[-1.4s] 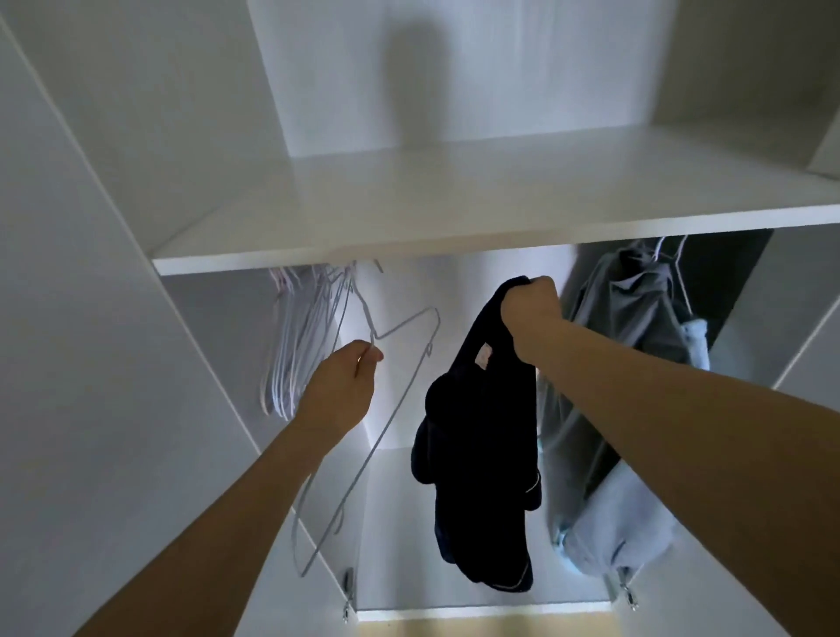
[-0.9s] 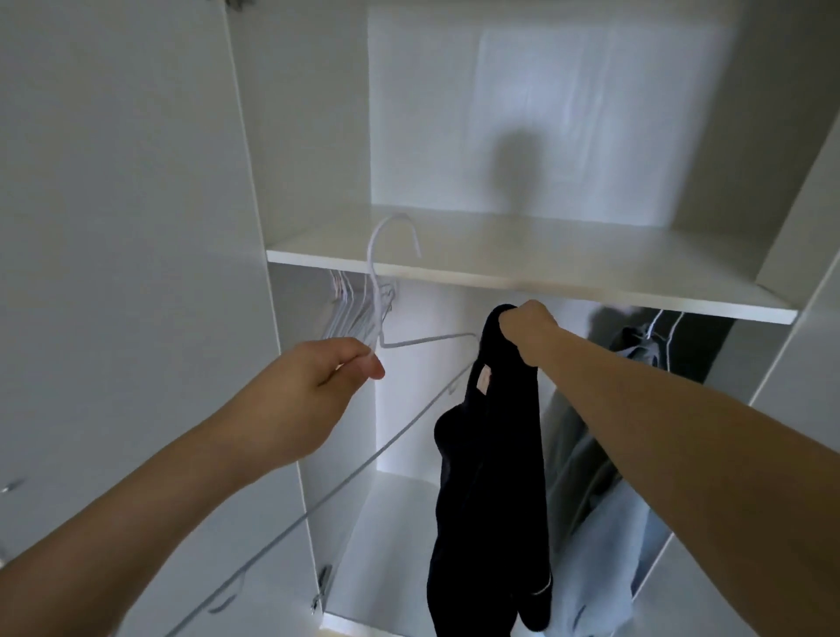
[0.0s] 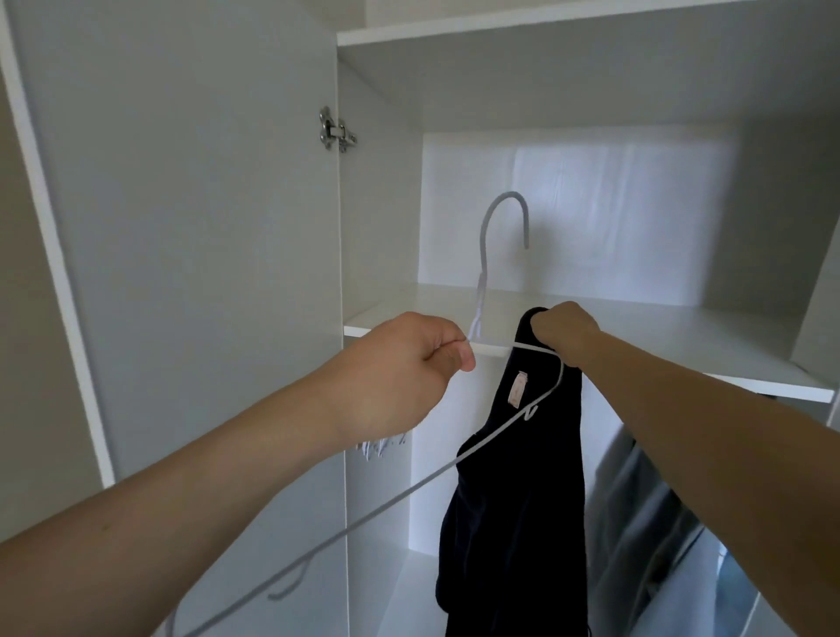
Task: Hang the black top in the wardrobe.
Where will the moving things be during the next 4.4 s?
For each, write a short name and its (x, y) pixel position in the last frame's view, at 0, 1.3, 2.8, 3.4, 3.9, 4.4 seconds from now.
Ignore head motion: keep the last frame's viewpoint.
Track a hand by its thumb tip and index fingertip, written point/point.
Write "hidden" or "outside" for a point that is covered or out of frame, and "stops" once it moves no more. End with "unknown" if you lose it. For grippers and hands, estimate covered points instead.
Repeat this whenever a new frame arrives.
black top with white piping: (522, 506) (527, 496) (575, 483) (645, 501) (634, 510) (555, 591)
white wire hanger: (433, 420) (453, 412) (596, 307) (623, 327) (636, 315) (619, 427)
left hand: (462, 339)/(474, 369) (475, 322)/(490, 349) (397, 374)/(408, 353) (478, 454)/(506, 437) (469, 346)/(487, 341) (506, 411)/(465, 407)
right hand: (548, 328)/(548, 333) (535, 310)/(536, 312) (649, 276)/(668, 308) (694, 263)/(699, 294) (691, 281)/(713, 304) (667, 445)/(656, 455)

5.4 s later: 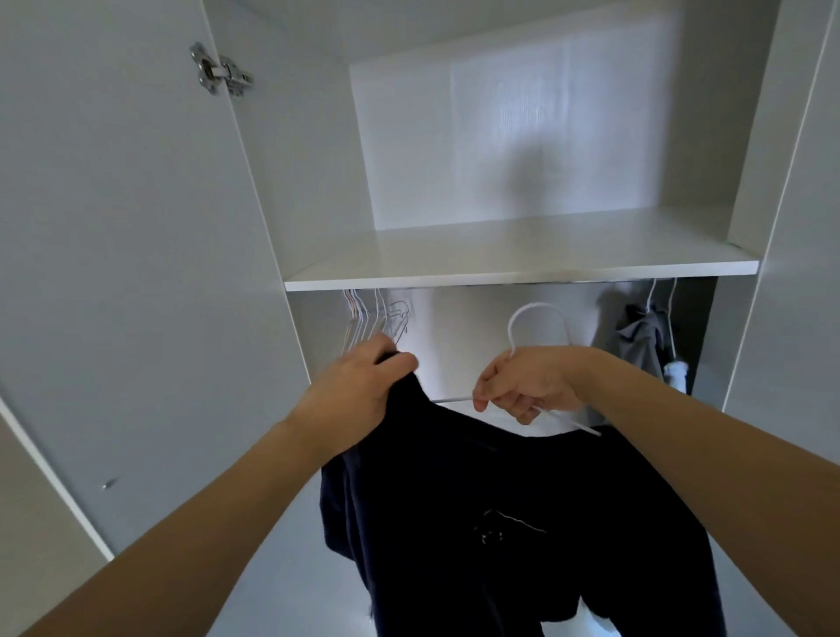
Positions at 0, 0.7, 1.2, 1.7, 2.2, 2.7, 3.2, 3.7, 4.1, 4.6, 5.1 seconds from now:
black top with white piping: (486, 532) (482, 517) (451, 525) (447, 547) (490, 474) (519, 432) (575, 400) (612, 396) (625, 395) (628, 398) (616, 413)
white wire hanger: (512, 414) (502, 395) (451, 382) (461, 403) (486, 365) (524, 351) (575, 322) (605, 323) (620, 327) (625, 325) (628, 312)
left hand: (381, 383)/(407, 370) (377, 364)/(375, 385) (393, 398)/(378, 418) (414, 425)/(409, 458) (470, 408)/(478, 431) (532, 371)/(538, 388) (580, 331)/(584, 346) (613, 336)/(617, 346) (627, 345)/(630, 354) (629, 345)/(627, 354) (618, 373)/(611, 369)
right hand: (475, 396)/(482, 409) (466, 358)/(474, 372) (422, 355)/(431, 365) (505, 385)/(492, 378) (501, 373)/(488, 363) (542, 341)/(529, 336) (579, 303)/(574, 301) (616, 309)/(606, 306) (628, 293)/(626, 308) (647, 289)/(635, 300) (661, 347)/(655, 344)

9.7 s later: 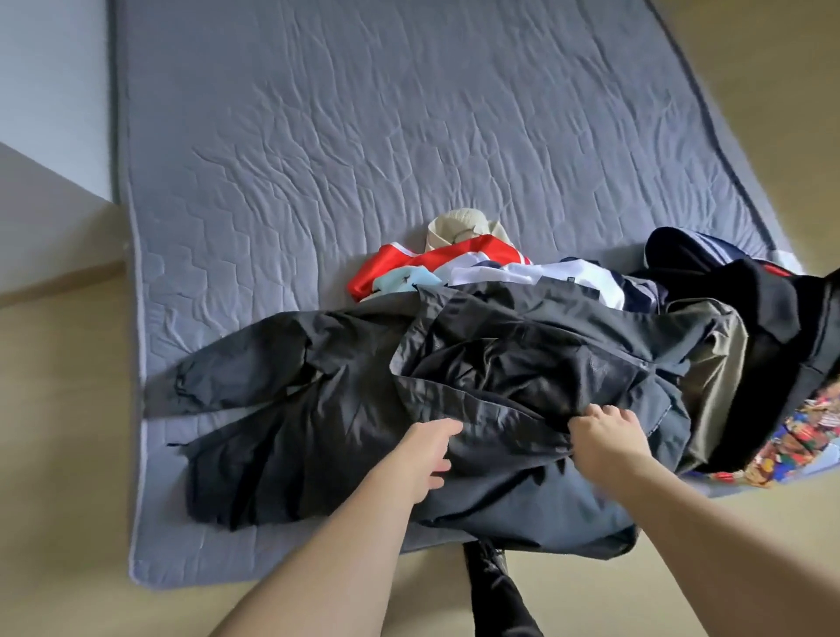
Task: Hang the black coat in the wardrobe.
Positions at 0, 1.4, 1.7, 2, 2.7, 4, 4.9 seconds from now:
black hooded coat: (459, 414) outside outside outside outside outside outside
right hand: (581, 435)/(571, 428) outside unknown

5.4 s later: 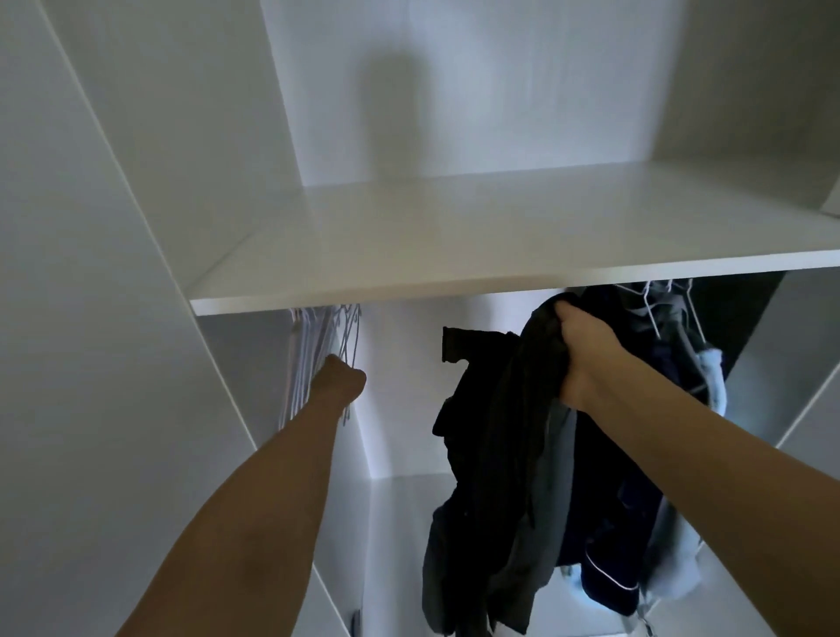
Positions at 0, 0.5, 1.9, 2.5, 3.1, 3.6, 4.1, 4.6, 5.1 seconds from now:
black hooded coat: (505, 473) (520, 456) (721, 621) outside outside outside outside outside outside
white notched wire hanger: (349, 361) (367, 366) outside (697, 608) (665, 421) (816, 294) outside (801, 388) outside
left hand: (352, 378)/(343, 377) (380, 359)/(382, 360) outside (641, 577)/outside outside (532, 612)/(541, 627) (496, 422)/(501, 461) (741, 379)/(722, 401) (624, 308)/(581, 339)
right hand: (541, 311)/(557, 324) (536, 281)/(525, 294) (681, 338)/(642, 357) (754, 305)/(704, 343) (712, 278)/(709, 322) outside outside (817, 338)/(835, 408) outside

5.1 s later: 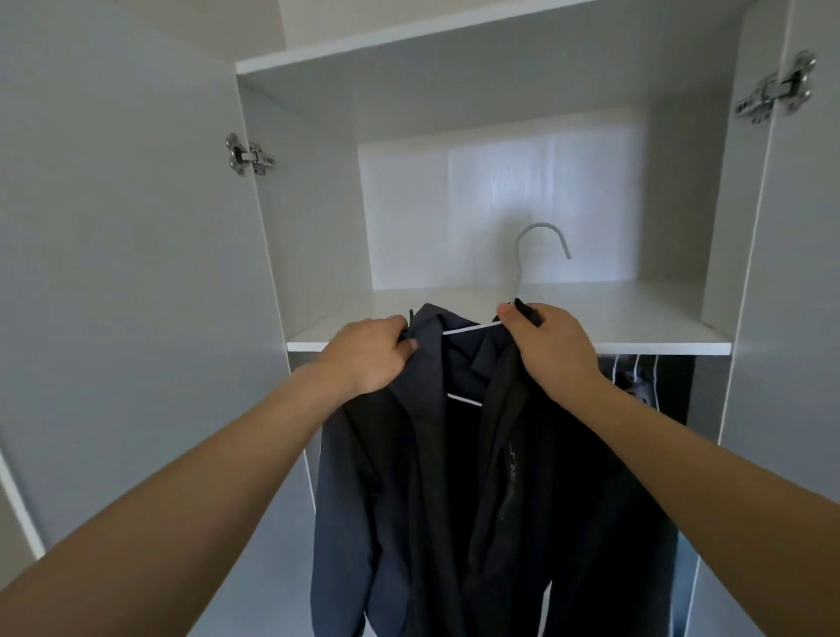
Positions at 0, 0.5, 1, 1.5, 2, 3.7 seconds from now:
black hooded coat: (479, 493) (443, 488) (429, 545) (395, 571) (437, 576) (580, 471)
white notched wire hanger: (492, 348) (489, 318) (430, 391) (403, 405) (471, 435) (575, 376)
left hand: (412, 335)/(399, 346) (457, 328)/(447, 333) (418, 418)/(404, 438) (383, 444)/(386, 456) (441, 471)/(449, 481) (576, 404)/(571, 397)
right hand: (504, 300)/(522, 341) (486, 291)/(479, 315) (450, 349)/(450, 374) (416, 452)/(405, 421) (453, 434)/(455, 436) (612, 360)/(593, 378)

